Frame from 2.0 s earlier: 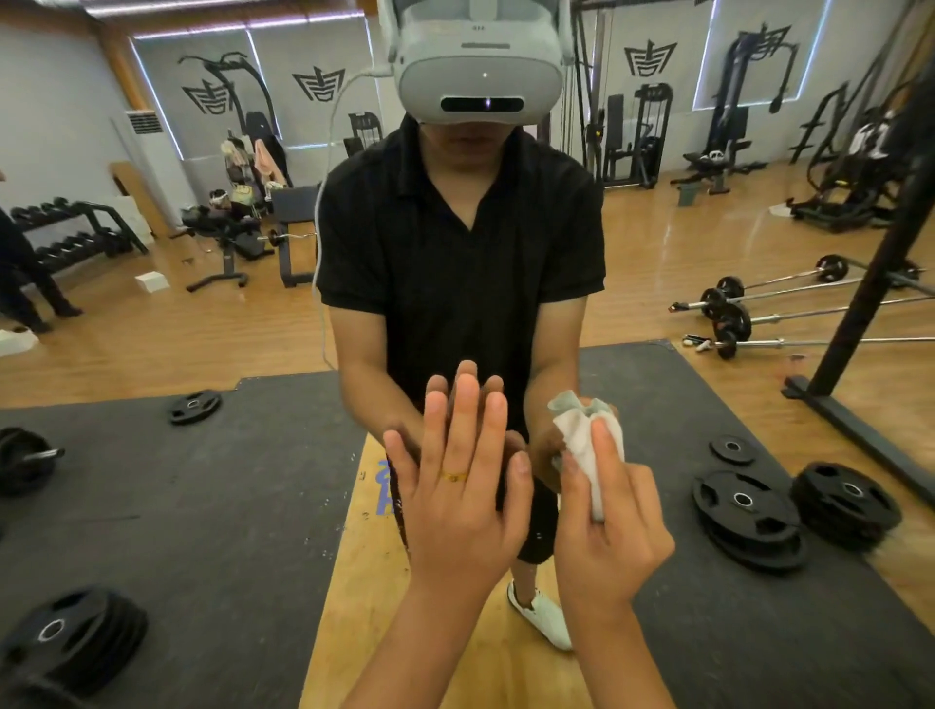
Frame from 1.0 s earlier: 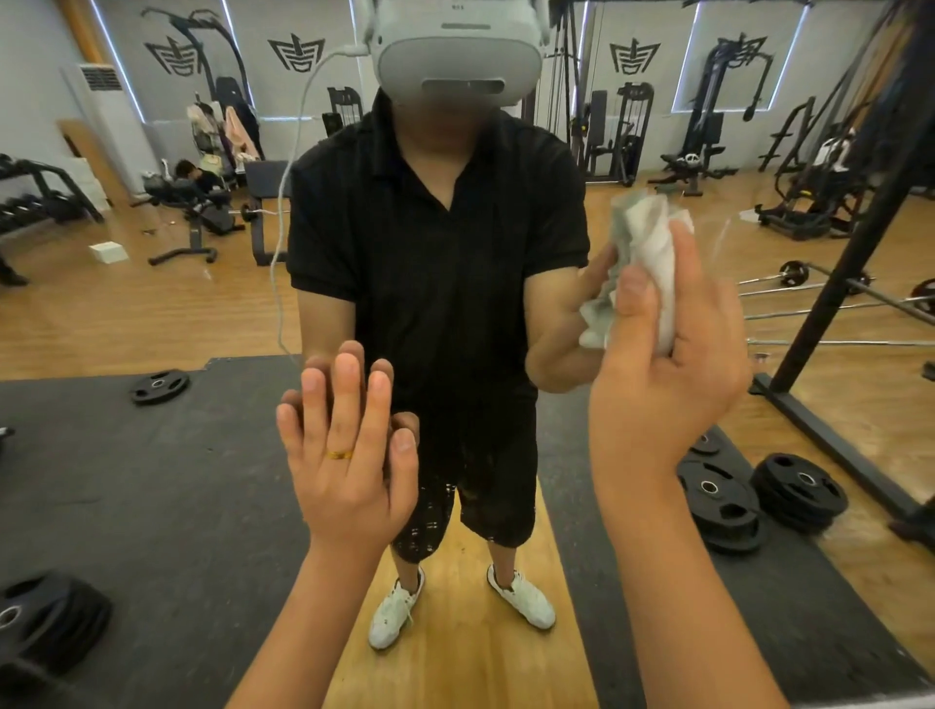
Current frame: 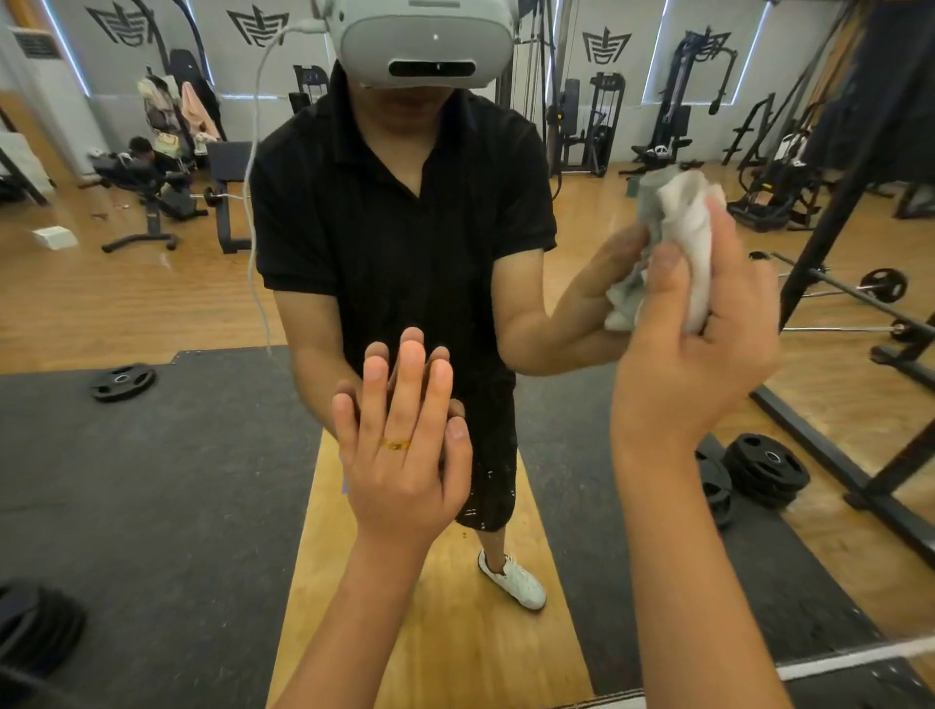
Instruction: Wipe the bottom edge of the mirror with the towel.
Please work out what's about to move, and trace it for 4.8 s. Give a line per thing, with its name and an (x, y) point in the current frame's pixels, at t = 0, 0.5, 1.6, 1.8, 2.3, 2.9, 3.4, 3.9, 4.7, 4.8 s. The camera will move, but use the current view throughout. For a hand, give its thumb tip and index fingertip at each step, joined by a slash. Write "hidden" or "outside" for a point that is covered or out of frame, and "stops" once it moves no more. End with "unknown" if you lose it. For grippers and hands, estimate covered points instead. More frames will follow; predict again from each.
crumpled white towel: (684, 237) (592, 302) (544, 370) (551, 369) (434, 226) (352, 340) (293, 367) (260, 341) (188, 291) (128, 421)
left hand: (441, 410)/(422, 354) (446, 414)/(430, 354) (362, 446)/(358, 381) (201, 429)/(167, 363) (199, 430)/(164, 366) (199, 431)/(164, 369) (196, 430)/(170, 366) (171, 443)/(154, 386) outside outside
right hand: (678, 257)/(721, 217) (597, 309)/(631, 267) (547, 382)/(571, 352) (543, 377)/(589, 349) (414, 259)/(471, 215) (334, 353)/(376, 310) (280, 372)/(315, 326) (257, 361)/(277, 319) (166, 299)/(224, 263) (134, 415)/(164, 379)

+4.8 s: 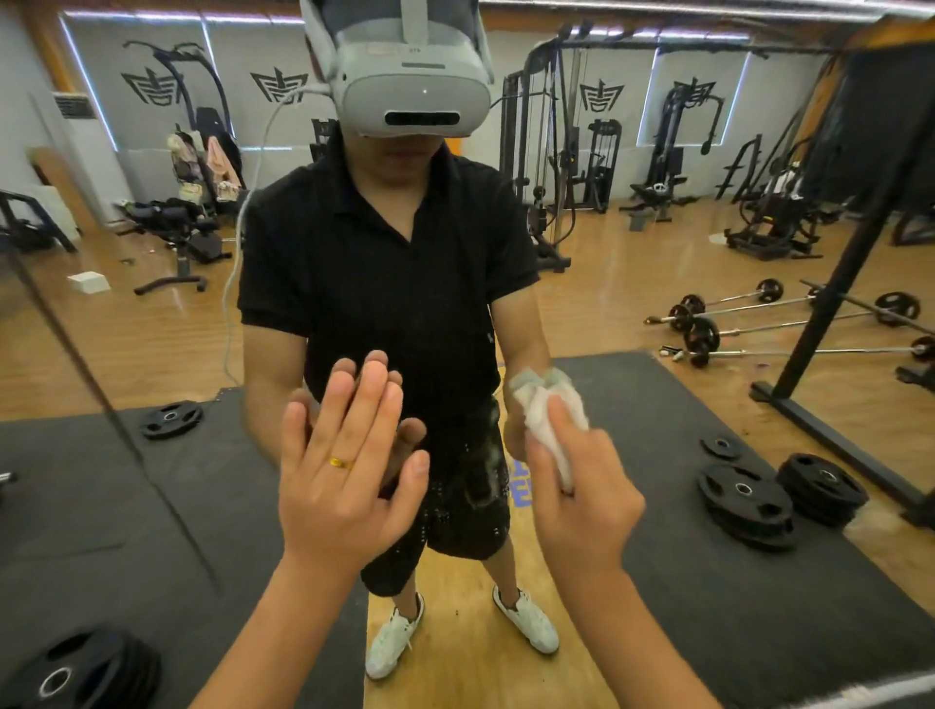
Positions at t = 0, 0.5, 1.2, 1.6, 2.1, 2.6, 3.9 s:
crumpled white towel: (552, 417) (572, 332) (492, 403) (484, 386) (348, 370) (293, 372) (244, 491)
left hand: (406, 435)/(378, 373) (401, 431)/(381, 371) (398, 434)/(376, 373) (292, 406)/(248, 334) (232, 367)/(207, 286) (168, 345)/(187, 263) (159, 329)/(172, 243)
right hand: (568, 411)/(577, 383) (578, 341)/(601, 306) (496, 414)/(506, 379) (479, 405)/(499, 370) (351, 377)/(376, 337) (292, 384)/(323, 342) (241, 503)/(272, 475)

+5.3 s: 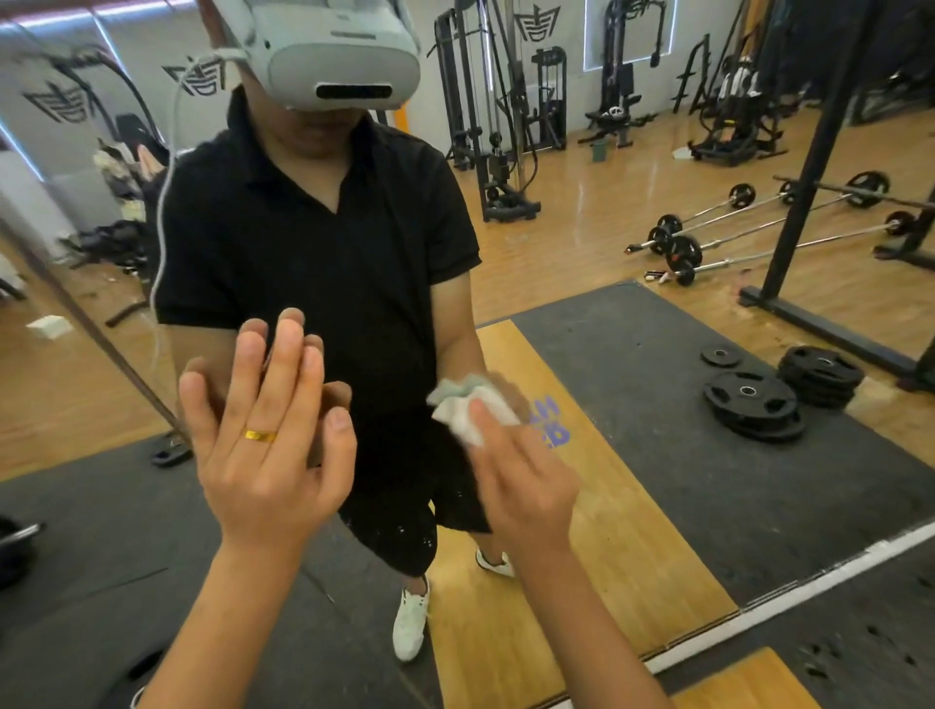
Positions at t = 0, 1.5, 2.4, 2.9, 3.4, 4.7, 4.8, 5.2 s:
crumpled white towel: (470, 412) (596, 386) (740, 369) (742, 347) (763, 333) (846, 344) stops
left hand: (315, 393)/(295, 342) (470, 382)/(474, 331) (475, 386)/(487, 337) (663, 367)/(682, 325) (665, 364)/(670, 329) (672, 363)/(678, 326) (670, 365)/(676, 329) (666, 368)/(678, 331)
right hand: (490, 425)/(492, 398) (609, 395)/(627, 364) (732, 381)/(753, 358) (754, 357)/(778, 327) (782, 346)/(794, 320) (835, 357)/(871, 331) (835, 356)/(870, 331) (844, 352)/(865, 329)

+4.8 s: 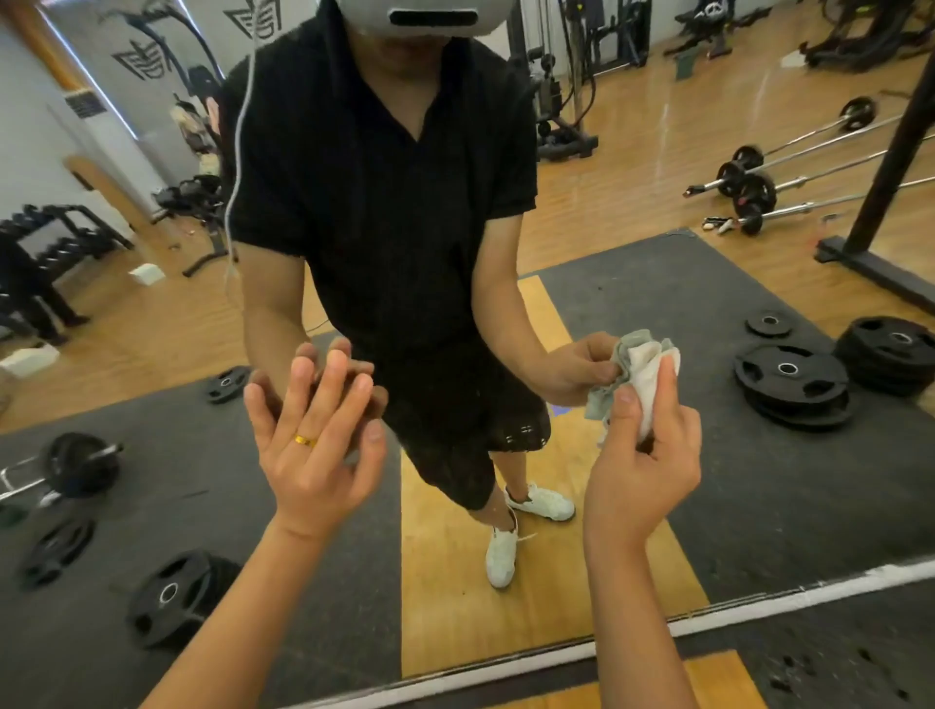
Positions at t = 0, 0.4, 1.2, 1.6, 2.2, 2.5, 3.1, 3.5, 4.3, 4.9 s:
crumpled white towel: (647, 377) (650, 376) (661, 357) (752, 309) (751, 336) (906, 307) (925, 282) (933, 287) (906, 280) outside
left hand: (362, 405)/(351, 367) (360, 408)/(357, 368) (563, 367)/(586, 313) (584, 330)/(616, 282) (581, 332)/(613, 285) (584, 330)/(614, 286) (628, 346)/(634, 300) (783, 303)/(819, 254) (783, 311)/(821, 266) (780, 311)/(824, 266)
right hand: (629, 393)/(679, 364) (631, 392)/(674, 361) (652, 371)/(667, 343) (736, 330)/(763, 305) (747, 343)/(768, 321) (880, 317)/(907, 299) (911, 294)/outside (921, 300)/outside (908, 297)/(928, 261) outside

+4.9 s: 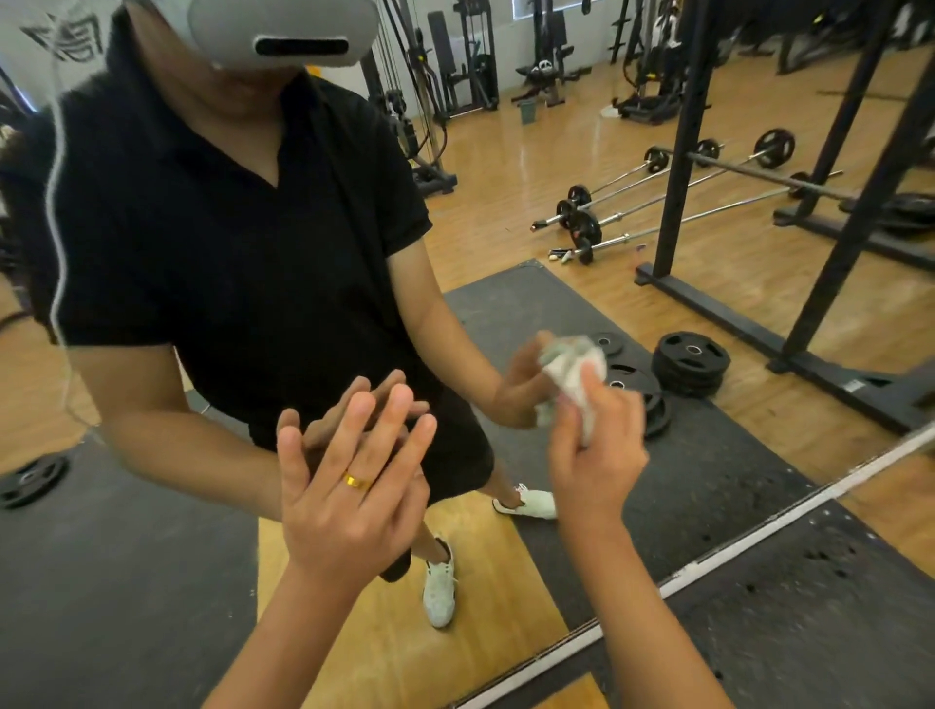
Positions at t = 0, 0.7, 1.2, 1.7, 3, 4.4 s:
crumpled white towel: (576, 379) (691, 342) (730, 334) (734, 326) (754, 293) (845, 273)
left hand: (399, 445)/(414, 406) (389, 437)/(403, 395) (399, 434)/(416, 403) (660, 335)/(676, 298) (646, 339)/(669, 307) (658, 337)/(669, 285)
right hand: (575, 395)/(591, 369) (680, 353)/(696, 337) (727, 340)/(743, 321) (733, 342)/(747, 316) (759, 309)/(781, 279) (838, 291)/(863, 263)

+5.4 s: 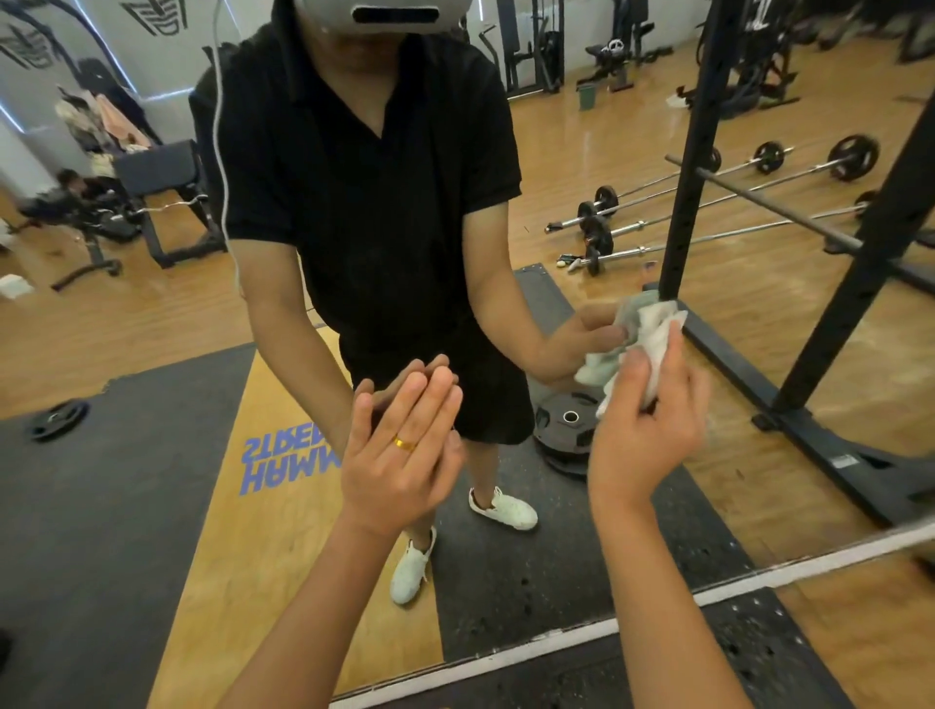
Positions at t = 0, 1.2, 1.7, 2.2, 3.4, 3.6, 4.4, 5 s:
crumpled white towel: (652, 344) (622, 309) (683, 302) (814, 299) outside (903, 197) outside outside
left hand: (444, 420)/(449, 380) (515, 438)/(523, 392) (606, 367)/(632, 325) (616, 361)/(645, 315) (726, 289)/(732, 240) (785, 279)/(792, 233) (757, 263)/(782, 228) (871, 252)/(832, 209)
right hand: (635, 358)/(673, 330) (635, 325)/(659, 287) (698, 320)/(726, 283) (802, 311)/(852, 282) (931, 204)/outside (891, 216)/outside outside outside

